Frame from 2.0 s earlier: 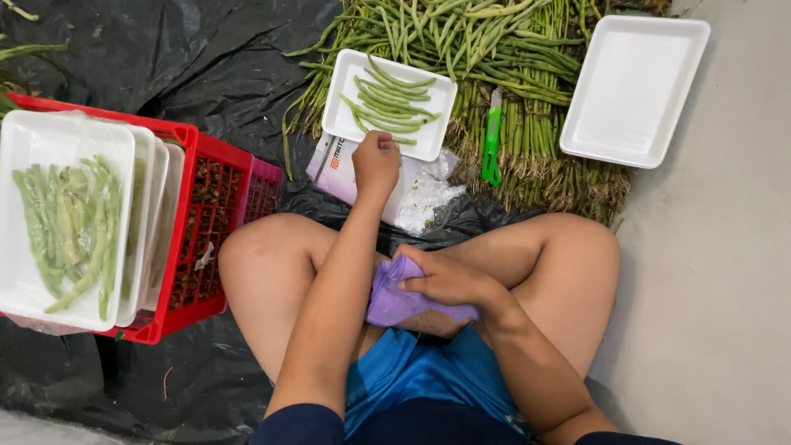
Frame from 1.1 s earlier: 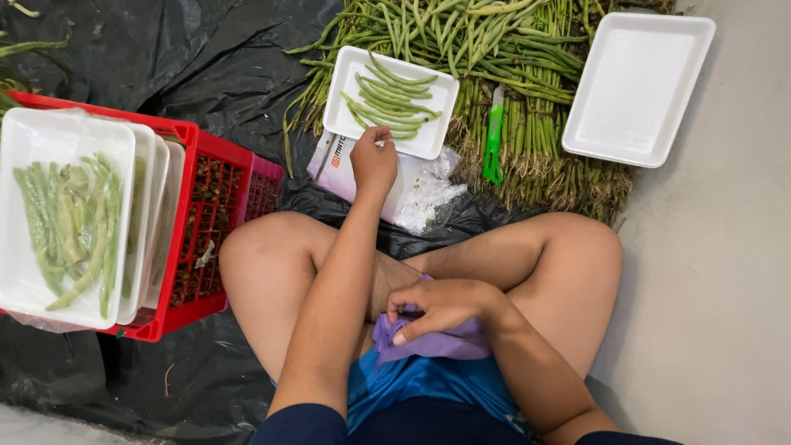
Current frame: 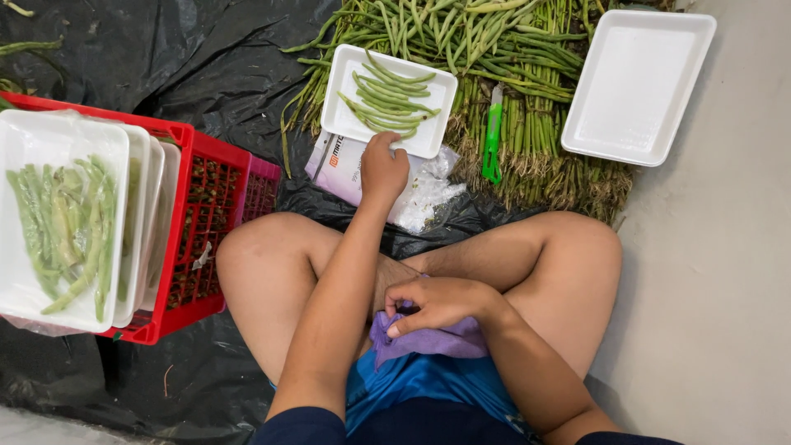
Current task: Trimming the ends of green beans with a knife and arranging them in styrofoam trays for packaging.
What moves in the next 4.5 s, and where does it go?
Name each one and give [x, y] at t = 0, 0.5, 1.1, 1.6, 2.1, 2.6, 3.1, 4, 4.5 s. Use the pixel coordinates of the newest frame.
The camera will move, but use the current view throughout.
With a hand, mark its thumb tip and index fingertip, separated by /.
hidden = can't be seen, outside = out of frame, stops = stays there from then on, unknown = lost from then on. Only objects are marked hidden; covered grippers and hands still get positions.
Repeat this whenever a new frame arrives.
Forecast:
purple cloth: [428, 339] [434, 318] stops
crumpled clear plastic wrap: [426, 200] [426, 200] [433, 200] [439, 203] [444, 196] [448, 189] [455, 171] [455, 179] [462, 177]
left hand: [397, 153]/[399, 139] [388, 145]/[387, 139] [417, 176]/[407, 181] [433, 188]/[417, 192] [434, 192]/[419, 196] [438, 180]/[434, 157] [456, 171]/[456, 170] [457, 176]/[454, 172] [453, 182]/[442, 184]
right hand: [394, 336]/[399, 322] [422, 231]/[421, 226] [471, 192]/[476, 169] [469, 188]/[475, 186] [475, 182]/[472, 184] [486, 169]/[496, 150] [486, 165]/[496, 139] [464, 168]/[472, 176] [471, 168]/[478, 170]

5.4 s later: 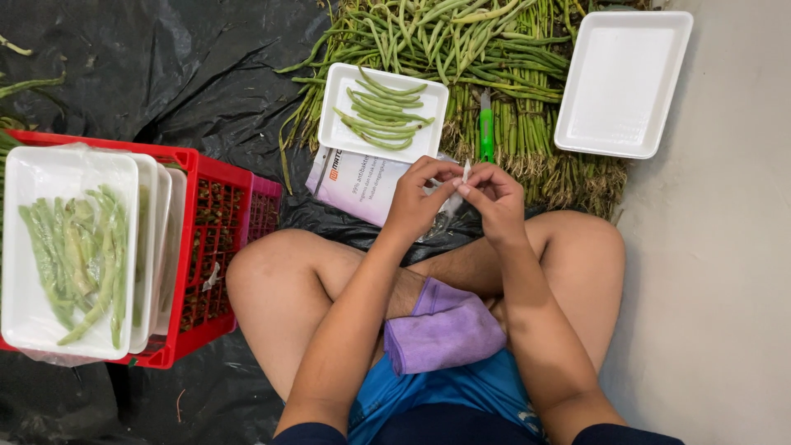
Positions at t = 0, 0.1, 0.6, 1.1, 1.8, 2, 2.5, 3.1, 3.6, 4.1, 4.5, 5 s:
left hand: [461, 183]/[463, 172] [463, 184]/[466, 171] [463, 182]/[458, 178] [461, 185]/[455, 182] [455, 177]/[451, 180] [456, 173]/[455, 175] [455, 175]/[455, 171] [457, 179]/[452, 176] [456, 185]/[452, 182] [458, 185]/[454, 182] [453, 180]/[448, 177] [454, 189]/[449, 186]
right hand: [460, 187]/[468, 189] [463, 188]/[472, 190] [471, 187]/[471, 186] [463, 190]/[476, 178] [464, 186]/[480, 181] [463, 186]/[479, 179] [460, 183]/[476, 173] [465, 178]/[478, 168] [460, 187]/[475, 176] [463, 185]/[483, 174] [469, 181]/[492, 178] [464, 185]/[478, 162]

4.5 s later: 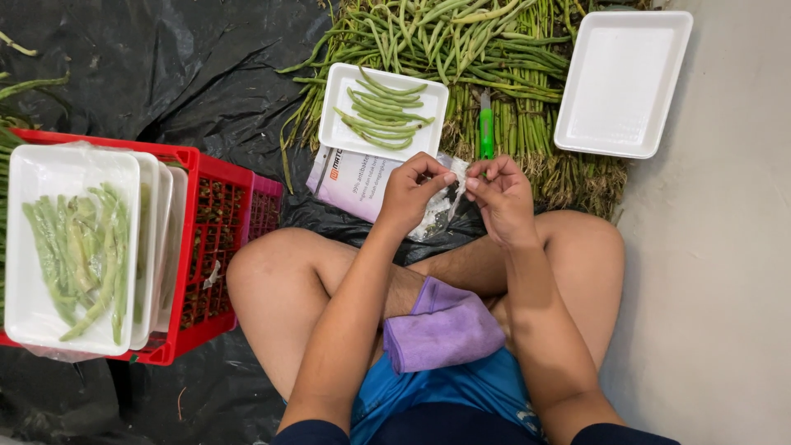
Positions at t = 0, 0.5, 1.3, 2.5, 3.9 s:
right hand: [469, 181]/[493, 177] [465, 184]/[479, 161] [467, 185]/[477, 165] [468, 186]/[482, 155] [465, 183]/[476, 166]

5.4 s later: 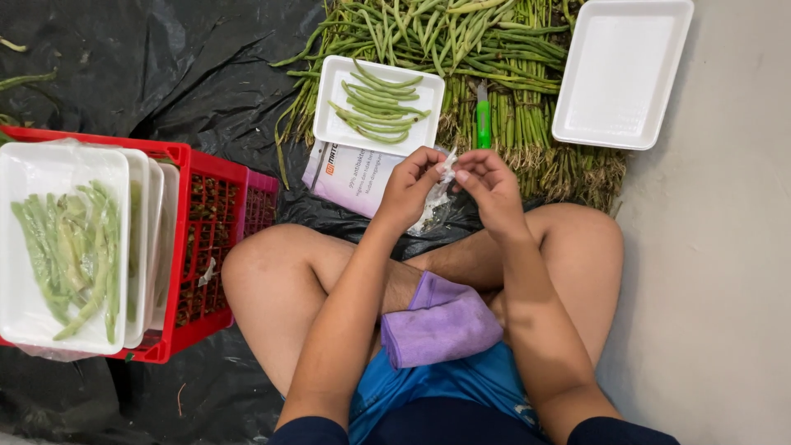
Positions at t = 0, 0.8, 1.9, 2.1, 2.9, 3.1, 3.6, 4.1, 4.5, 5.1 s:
right hand: [460, 173]/[464, 158] [466, 172]/[464, 170] stops

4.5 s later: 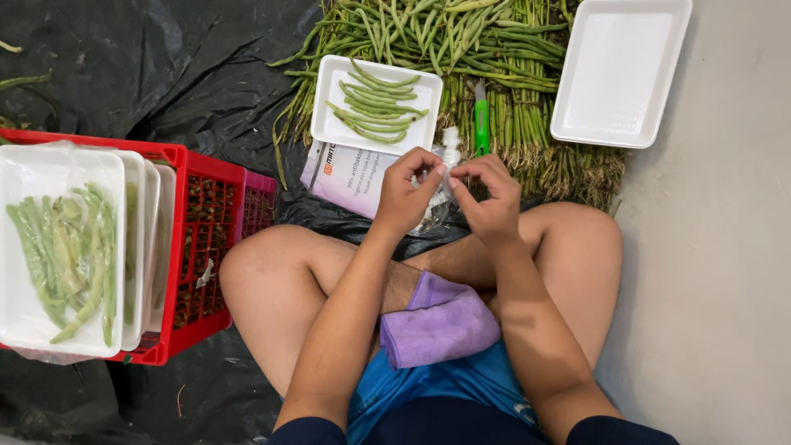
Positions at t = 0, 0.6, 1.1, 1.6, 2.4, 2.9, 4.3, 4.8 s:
left hand: [444, 169]/[445, 172] [446, 172]/[448, 169] [447, 173]/[448, 168] [450, 173]/[448, 172] [450, 188]/[445, 193] [454, 185]/[450, 177] [454, 175]/[454, 175] [452, 170]/[453, 173]
right hand: [451, 175]/[453, 173] [455, 171]/[456, 172] [462, 174]/[462, 174] [450, 174]/[452, 170] [449, 181]/[449, 180] [452, 176]/[452, 175] [464, 172]/[460, 175] [469, 167]/[465, 170]

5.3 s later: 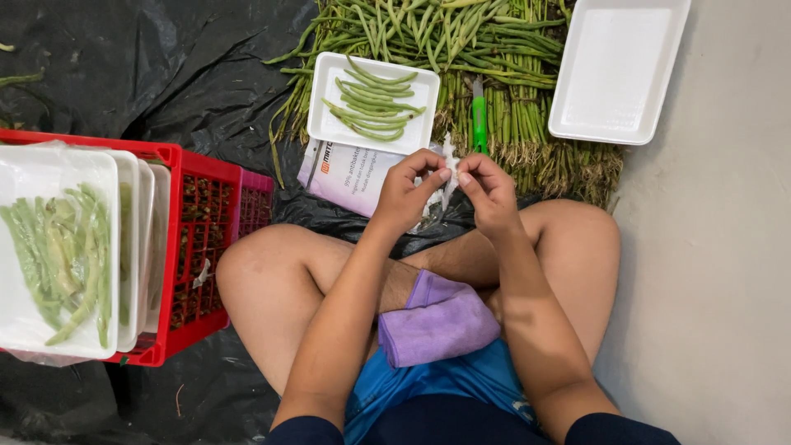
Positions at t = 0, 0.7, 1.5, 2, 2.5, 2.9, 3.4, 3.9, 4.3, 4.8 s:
crumpled clear plastic wrap: [447, 180] [445, 170] [447, 174] [448, 173] [446, 171] [443, 175] [445, 167] stops
left hand: [450, 173]/[449, 173] [434, 161]/[436, 163] [440, 163]/[440, 167] [446, 166]/[445, 168] [449, 171]/[448, 169] [446, 174]/[445, 173] [446, 171]/[446, 172] [448, 173]/[450, 176] [437, 168]/[440, 173] [432, 165]/[435, 168]
right hand: [461, 173]/[457, 179] [474, 166]/[466, 160] [472, 165]/[463, 165] [447, 177]/[452, 172] [450, 169]/[454, 169] [458, 174]/[451, 175] [453, 175]/[454, 168] [454, 180]/[456, 179] [466, 170]/[465, 173] [480, 161]/[474, 156]

